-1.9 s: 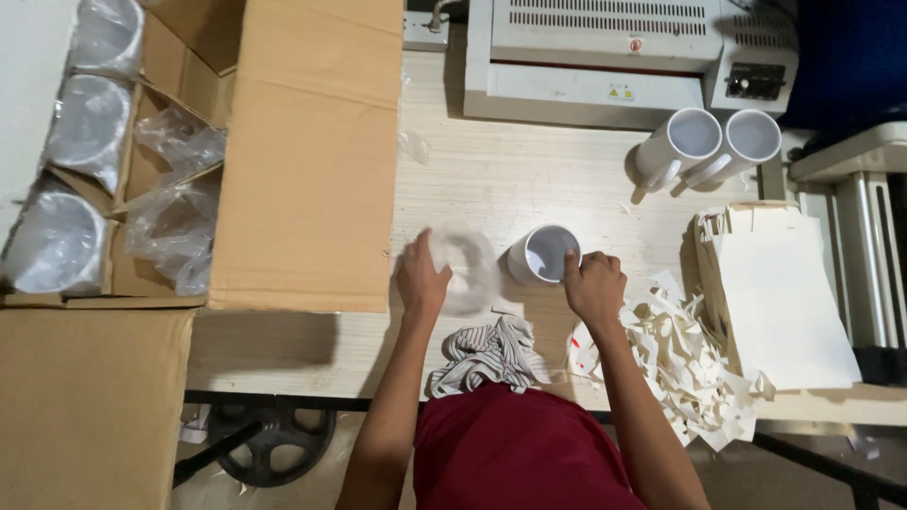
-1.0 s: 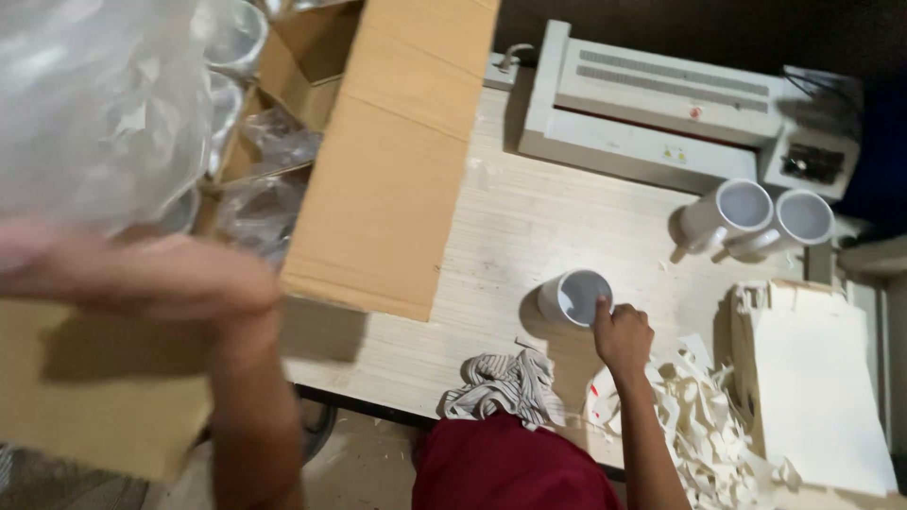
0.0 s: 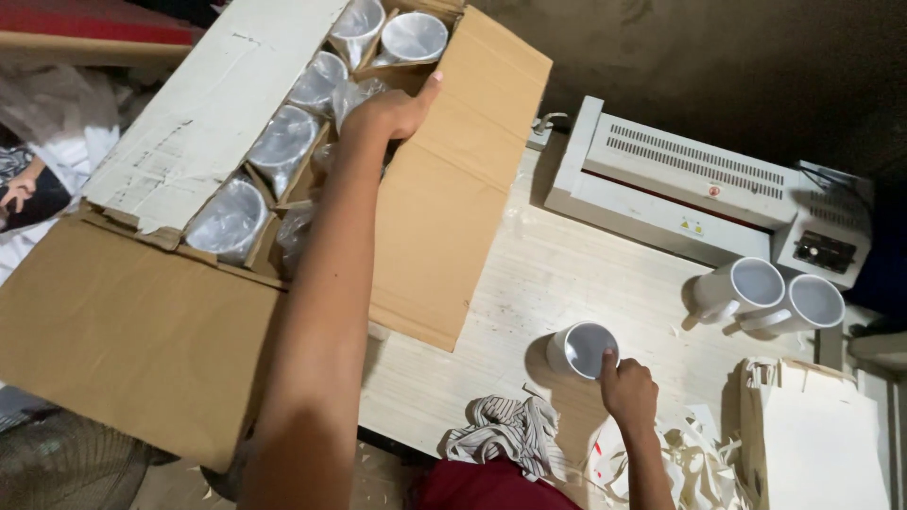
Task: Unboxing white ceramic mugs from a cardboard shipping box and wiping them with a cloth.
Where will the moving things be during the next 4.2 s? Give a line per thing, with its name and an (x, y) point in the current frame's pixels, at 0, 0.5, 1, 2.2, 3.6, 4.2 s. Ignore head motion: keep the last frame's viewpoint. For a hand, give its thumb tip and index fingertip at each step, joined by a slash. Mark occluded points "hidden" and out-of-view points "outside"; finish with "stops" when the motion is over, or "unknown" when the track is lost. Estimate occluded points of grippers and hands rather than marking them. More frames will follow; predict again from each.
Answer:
white ceramic mug: (582, 350) (581, 347) (580, 352) (580, 352) (568, 293) (595, 329)
striped cloth: (507, 433) (507, 433) (507, 433) (672, 424) (581, 336) (630, 382)
clear plastic bag: (357, 102) (390, 111) (392, 93) (364, 112) stops
left hand: (439, 74)/(405, 106) (421, 71)/(374, 60) (440, 96)/(380, 85) (611, 404)/(611, 405) (524, 298)/(547, 315) (546, 301)/(532, 323)
right hand: (610, 350)/(616, 379) (607, 347)/(611, 378) (609, 360)/(623, 369) (734, 445)/(724, 405) (585, 333)/(595, 301) (658, 322)/(627, 319)

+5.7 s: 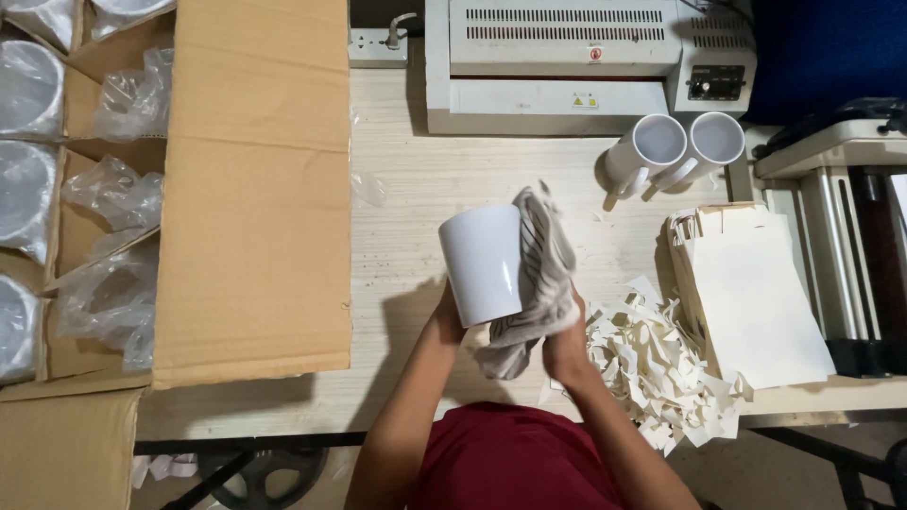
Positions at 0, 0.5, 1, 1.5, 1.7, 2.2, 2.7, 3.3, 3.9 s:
white ceramic mug: (483, 264) (471, 258) (473, 238) (499, 222) (498, 226) (527, 266) (548, 232) (568, 253) (571, 230)
striped cloth: (541, 280) (531, 284) (524, 291) (550, 263) (553, 261) (585, 249) (578, 278) (562, 320) (608, 246)
left hand: (453, 232)/(478, 245) (431, 246)/(456, 257) (407, 245)/(435, 254) (420, 240)/(450, 251) (464, 216)/(499, 229) (478, 207)/(517, 222) (465, 194)/(486, 242) (485, 212)/(493, 255) (501, 217)/(509, 260)
right hand: (562, 285)/(532, 278) (542, 318)/(511, 308) (521, 327)/(511, 293) (506, 304)/(512, 265) (500, 318)/(498, 282) (596, 287)/(578, 236) (558, 267)/(600, 215) (609, 247)/(597, 231) (569, 260)/(622, 224)

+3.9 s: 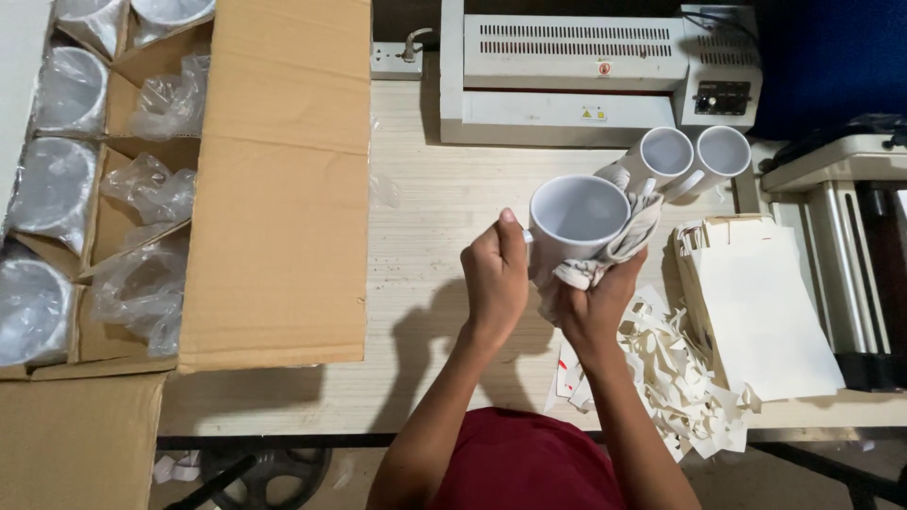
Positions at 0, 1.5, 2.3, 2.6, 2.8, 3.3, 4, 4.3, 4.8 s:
white ceramic mug: (577, 229) (506, 303) (496, 254) (484, 256) (488, 268) (489, 295) (492, 311) (498, 306) (513, 313)
striped cloth: (612, 244) (518, 266) (523, 268) (511, 266) (522, 264) (529, 272) (513, 268) (523, 252) (525, 247)
left hand: (509, 212)/(516, 255) (469, 260)/(488, 279) (477, 249)/(470, 241) (460, 244)/(478, 240) (465, 247)/(483, 244) (483, 254)/(496, 247) (463, 269)/(481, 267) (482, 254)/(504, 255) (484, 259)/(511, 265)
right hand: (574, 257)/(626, 223) (535, 284)/(518, 291) (508, 328)/(504, 290) (511, 334)/(500, 286) (528, 312)/(533, 267) (537, 309)/(539, 274) (525, 305)/(511, 258) (533, 270)/(529, 254) (528, 260)/(526, 249)

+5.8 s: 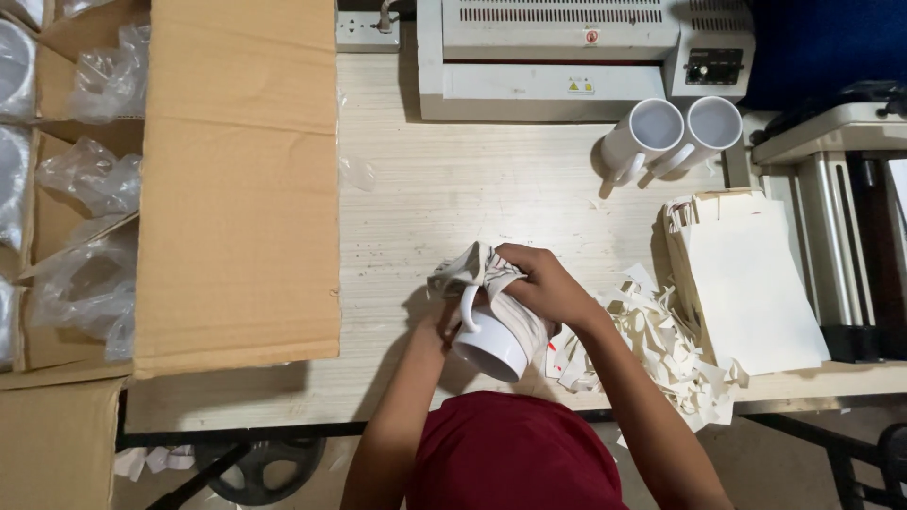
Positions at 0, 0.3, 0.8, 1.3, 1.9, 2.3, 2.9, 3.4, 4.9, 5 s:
white ceramic mug: (492, 337) (500, 356) (499, 347) (500, 326) (499, 295) (504, 293) (499, 293) (510, 281) (489, 281) (487, 274)
striped cloth: (489, 280) (467, 312) (466, 285) (517, 263) (541, 261) (537, 261) (528, 252) (626, 280) (504, 308) (513, 305)
left hand: (461, 280)/(476, 280) (464, 285)/(476, 281) (502, 294)/(506, 282) (500, 293)/(508, 282) (477, 256)/(509, 263) (473, 247)/(483, 250) (473, 255)/(504, 269) (478, 246)/(496, 240) (439, 251)/(484, 267) (447, 253)/(489, 268)
right hand: (497, 286)/(492, 276) (493, 324)/(462, 301) (486, 303)/(476, 271) (540, 261)/(515, 273) (556, 251)/(526, 267) (549, 263)/(525, 262) (546, 251)/(524, 265) (609, 293)/(594, 289) (499, 331)/(478, 294) (502, 350)/(478, 316)

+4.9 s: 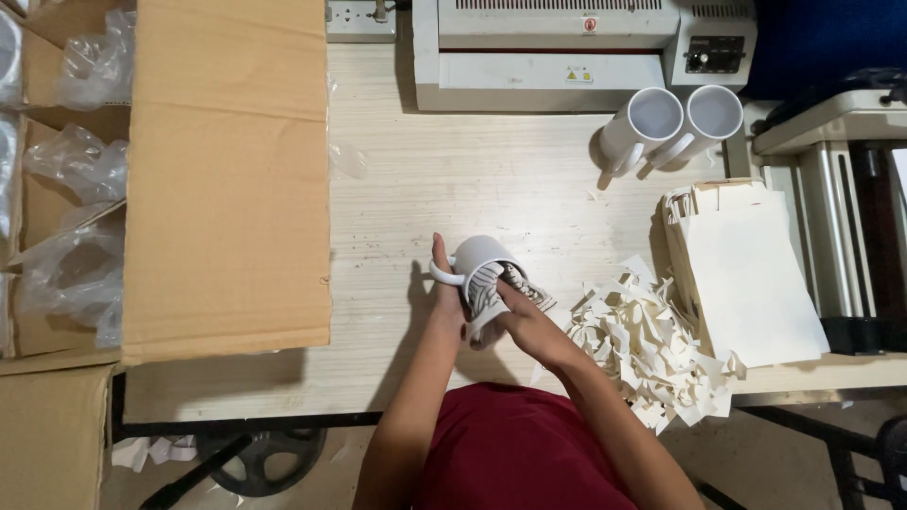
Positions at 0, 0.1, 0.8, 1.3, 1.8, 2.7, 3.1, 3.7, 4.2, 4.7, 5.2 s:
white ceramic mug: (485, 269) (483, 263) (492, 255) (482, 256) (486, 267) (478, 268) (476, 275) (467, 272) (486, 295) hidden hidden
striped cloth: (499, 295) (508, 292) (514, 274) (506, 267) (546, 280) (516, 284) (495, 246) (501, 251) (483, 257) (480, 257) (494, 265)
left hand: (434, 239)/(480, 256) (443, 242)/(485, 257) (464, 240)/(486, 251) (459, 243)/(493, 253) (447, 257)/(492, 281) (454, 292)/(444, 268) (443, 287)/(445, 276) (443, 283)/(442, 272) (438, 289)/(441, 277) (435, 290)/(439, 274) (443, 285)/(447, 271)
right hand: (493, 318)/(473, 281) (497, 336)/(473, 303) (494, 318)/(482, 271) (489, 316)/(476, 275) (576, 271)/(576, 244) (534, 293)/(530, 265) (489, 288)/(464, 276) (474, 280)/(479, 288) (468, 282)/(460, 268) (479, 303)/(471, 284) (535, 283)/(529, 266)

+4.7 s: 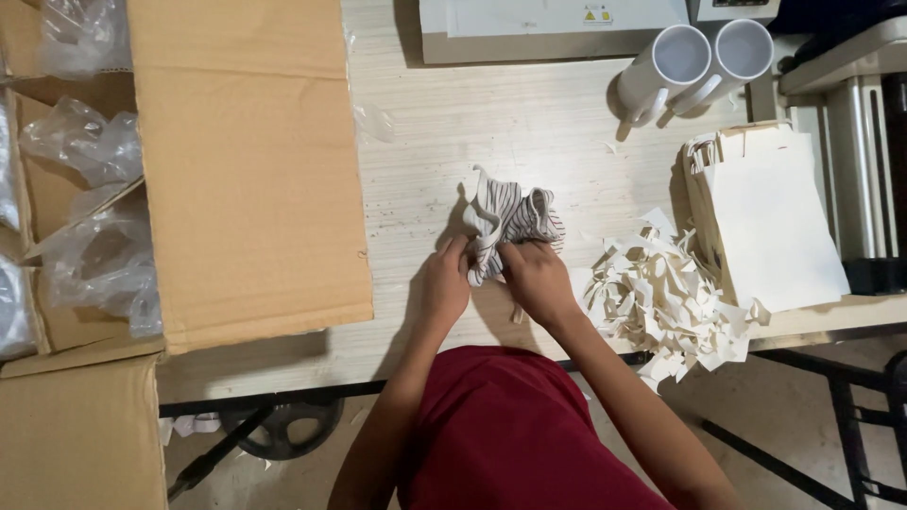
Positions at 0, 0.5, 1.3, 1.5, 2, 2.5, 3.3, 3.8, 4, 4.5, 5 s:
white ceramic mug: hidden hidden (525, 222) (525, 226) (525, 224) (524, 218) hidden hidden hidden hidden (541, 212)
striped cloth: (509, 221) (522, 229) (545, 179) (523, 176) (525, 173) (550, 234) (525, 229) (513, 204) (509, 201) (550, 229) (502, 237)
left hand: (463, 256)/(466, 240) (471, 251)/(474, 237) (493, 257)/(496, 241) (489, 258)/(495, 245) (501, 259)/(498, 239) (490, 263)/(492, 242) (496, 266)/(488, 256) (495, 265)/(491, 263) (494, 266)/(491, 250) (529, 290)/(523, 265) (525, 265)/(494, 217)
right hand: (508, 268)/(501, 249) (564, 245)/(558, 228) (543, 193)/(546, 204) (520, 192)/(533, 197) (534, 197)/(543, 202) (530, 272)/(546, 253) (506, 283)/(505, 257) (485, 215)/(500, 198) (511, 202)/(529, 179) (581, 253)/(557, 266) (520, 313)/(524, 281)

